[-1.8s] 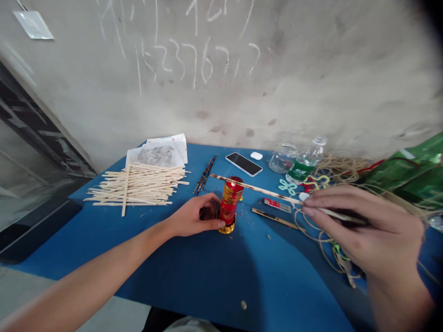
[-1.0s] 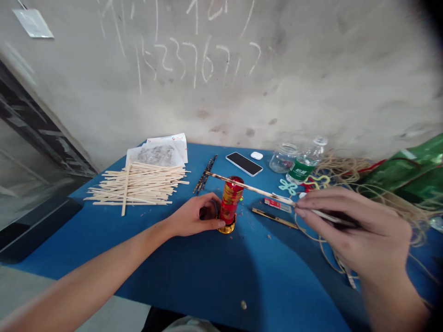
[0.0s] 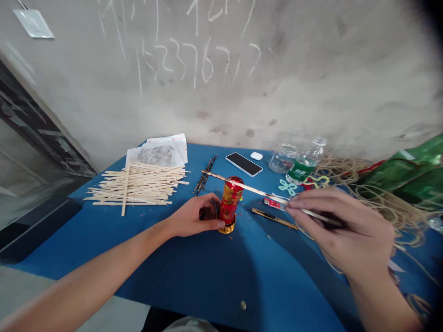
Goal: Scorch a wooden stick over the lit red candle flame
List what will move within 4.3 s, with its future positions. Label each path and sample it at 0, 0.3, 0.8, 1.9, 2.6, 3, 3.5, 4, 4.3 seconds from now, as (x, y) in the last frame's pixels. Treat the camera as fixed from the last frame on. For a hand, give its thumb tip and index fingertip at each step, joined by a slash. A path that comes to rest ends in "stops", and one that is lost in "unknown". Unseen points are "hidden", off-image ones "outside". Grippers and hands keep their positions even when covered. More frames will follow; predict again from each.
right hand: (291, 209)/(291, 209) (291, 209)/(291, 209) (290, 209)/(290, 212) (288, 212)/(285, 219) (287, 207)/(287, 208) (285, 206)/(284, 205) (282, 206)/(280, 202) (283, 205)/(281, 203) (284, 207)/(282, 209)

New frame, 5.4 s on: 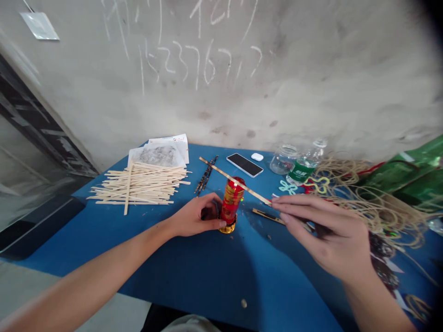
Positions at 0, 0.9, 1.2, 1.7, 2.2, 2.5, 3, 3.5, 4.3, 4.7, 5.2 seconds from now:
right hand: (283, 215)/(273, 211) (279, 214)/(277, 211) (278, 213)/(278, 209) (287, 215)/(281, 209) (287, 216)/(284, 209) (283, 215)/(280, 208) (284, 215)/(281, 210) (283, 213)/(279, 209) (284, 211)/(278, 202) stops

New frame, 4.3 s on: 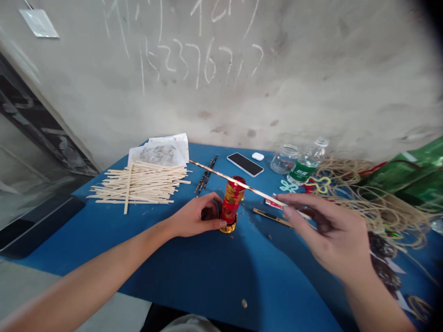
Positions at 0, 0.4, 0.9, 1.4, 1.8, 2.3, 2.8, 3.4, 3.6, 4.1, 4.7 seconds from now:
scorched wooden stick: (241, 184) (241, 184) (241, 184) (242, 184) (242, 185) (246, 188) (248, 188) (249, 189) (251, 190) (251, 190) (248, 188)
right hand: (285, 210)/(279, 200) (285, 208)/(278, 199) (284, 208)/(278, 199) (286, 207)/(279, 201) (286, 209)/(281, 203) (286, 215)/(282, 208) stops

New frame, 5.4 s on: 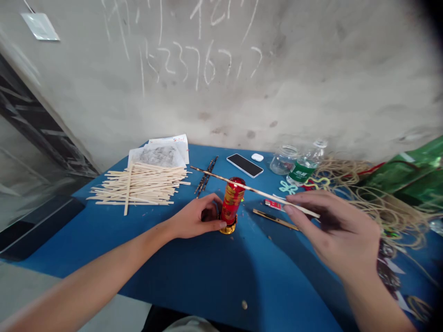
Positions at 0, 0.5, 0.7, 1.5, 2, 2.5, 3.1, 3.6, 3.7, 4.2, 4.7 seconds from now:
scorched wooden stick: (243, 185) (244, 185) (244, 185) (239, 183) (239, 185) (236, 182) (235, 181) (234, 180) (234, 184) stops
right hand: (286, 208)/(288, 202) (286, 206)/(287, 203) (287, 205)/(286, 204) (286, 207)/(285, 196) (289, 210)/(285, 201) (283, 212)/(276, 205) (279, 210)/(276, 202) (279, 210)/(279, 200) (279, 211)/(279, 201) (278, 214)/(277, 203) (286, 210)/(281, 214)

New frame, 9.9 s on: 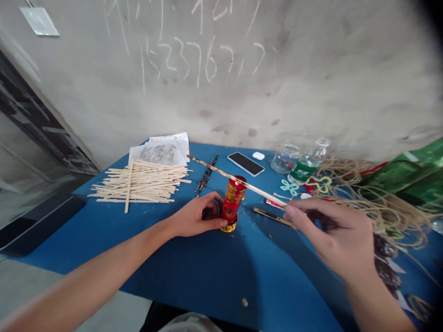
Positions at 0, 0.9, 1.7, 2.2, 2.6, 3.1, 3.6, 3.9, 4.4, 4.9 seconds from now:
scorched wooden stick: (239, 182) (241, 182) (247, 184) (251, 184) (249, 185) (243, 183) stops
right hand: (285, 206)/(284, 209) (290, 205)/(287, 209) (294, 206)/(295, 211) (300, 206)/(301, 207) (298, 206)/(298, 204) (293, 203)/(294, 202) (290, 202)/(289, 202) (289, 202)/(289, 203) (291, 202)/(290, 201) (292, 204)/(291, 202)

